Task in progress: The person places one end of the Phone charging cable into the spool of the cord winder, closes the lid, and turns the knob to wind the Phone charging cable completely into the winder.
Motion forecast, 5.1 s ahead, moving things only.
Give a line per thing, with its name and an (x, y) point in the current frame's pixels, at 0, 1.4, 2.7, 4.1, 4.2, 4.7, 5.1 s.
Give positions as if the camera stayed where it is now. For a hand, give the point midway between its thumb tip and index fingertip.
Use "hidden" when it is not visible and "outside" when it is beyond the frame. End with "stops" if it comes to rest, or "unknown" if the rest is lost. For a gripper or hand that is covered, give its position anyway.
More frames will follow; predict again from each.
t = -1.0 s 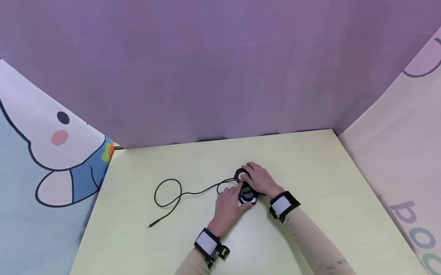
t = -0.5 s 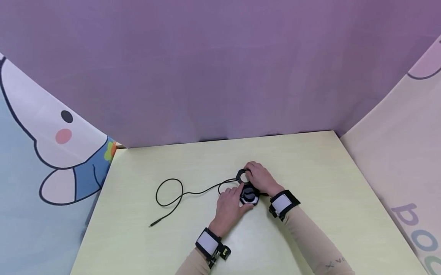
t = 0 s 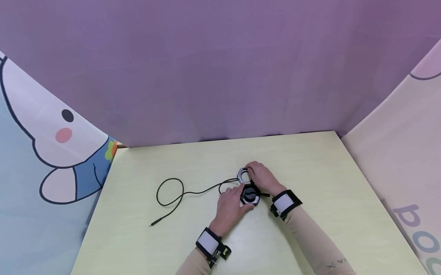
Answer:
right hand: (245, 169) (251, 182) (252, 188) (252, 206) stops

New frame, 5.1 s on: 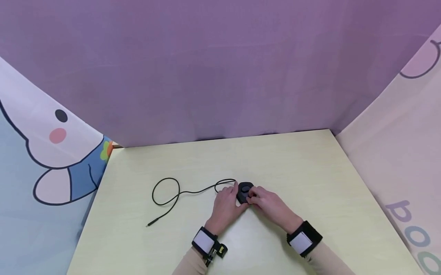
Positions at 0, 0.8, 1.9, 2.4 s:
right hand: (248, 204) (248, 204) (248, 193) (246, 195)

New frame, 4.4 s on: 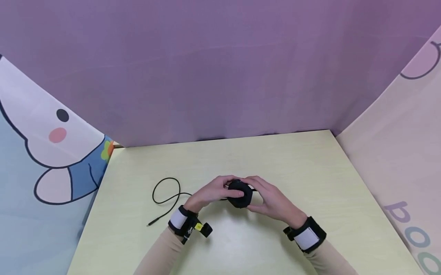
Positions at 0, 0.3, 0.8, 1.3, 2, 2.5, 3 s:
right hand: (242, 194) (242, 193) (247, 194) (251, 193) (252, 192) (253, 191) (256, 190)

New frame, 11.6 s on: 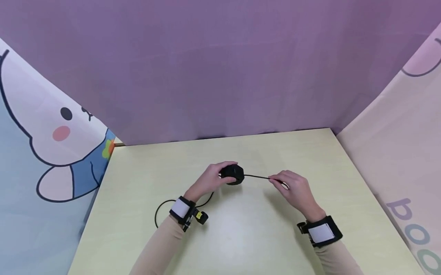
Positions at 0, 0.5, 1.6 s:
right hand: (269, 181) (274, 181) (251, 179)

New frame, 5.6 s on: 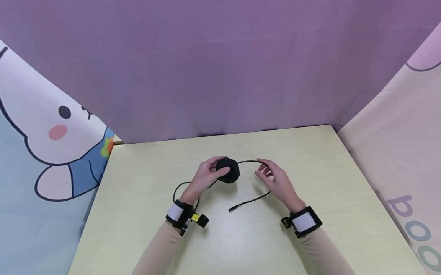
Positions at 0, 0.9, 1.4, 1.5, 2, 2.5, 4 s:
black cord winder: (227, 170) (232, 177) (229, 176) (227, 176) (228, 174) (227, 167) (213, 162)
black phone charging cable: (247, 161) (248, 170) (248, 167) (246, 167) (246, 164) (244, 158) (233, 161)
left hand: (227, 163) (233, 170) (230, 169) (228, 168) (228, 166) (226, 159) (210, 156)
right hand: (256, 167) (249, 171) (256, 168) (258, 167) (254, 167) (242, 171) (232, 199)

